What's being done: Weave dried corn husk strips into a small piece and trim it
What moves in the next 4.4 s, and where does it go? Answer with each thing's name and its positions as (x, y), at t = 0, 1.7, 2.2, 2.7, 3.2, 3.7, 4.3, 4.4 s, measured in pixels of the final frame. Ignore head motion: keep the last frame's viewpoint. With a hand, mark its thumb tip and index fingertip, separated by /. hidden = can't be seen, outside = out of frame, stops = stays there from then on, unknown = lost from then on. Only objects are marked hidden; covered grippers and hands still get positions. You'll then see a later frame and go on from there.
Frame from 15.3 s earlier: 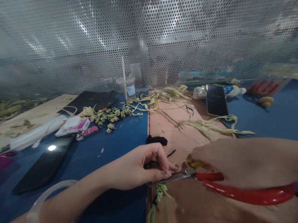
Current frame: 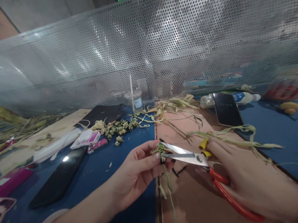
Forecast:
red-handled scissors: (209, 168) (210, 174) (210, 170) (211, 166) (212, 161) (207, 164) (205, 165) (204, 165)
left hand: (163, 157)/(164, 146) (168, 164)/(163, 155) (166, 161)/(162, 154) (162, 155)/(160, 146) (165, 160)/(167, 146) (167, 165)/(164, 157) (167, 163)/(165, 154) (165, 161)/(163, 153)
right hand: (208, 168)/(210, 161) (209, 175)/(214, 172) (213, 168)/(213, 167) unknown

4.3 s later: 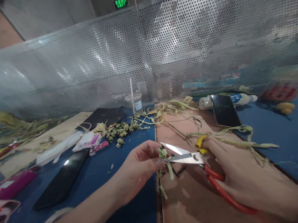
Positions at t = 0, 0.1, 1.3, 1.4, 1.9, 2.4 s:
red-handled scissors: (204, 165) (203, 165) (211, 164) (211, 164) (205, 166) (210, 177)
small woven corn husk piece: (162, 153) (162, 152) (154, 145) (153, 144) (154, 147) (160, 157)
left hand: (166, 163)/(164, 154) (164, 161)/(162, 153) (158, 152)/(152, 144) (157, 150)/(151, 143) (159, 152)/(150, 146) (166, 164)/(155, 156)
right hand: (204, 165)/(204, 158) (203, 166)/(204, 158) (203, 168)/(208, 162) (202, 168)/(208, 162) (205, 170)/(206, 164) (209, 183)/(199, 171)

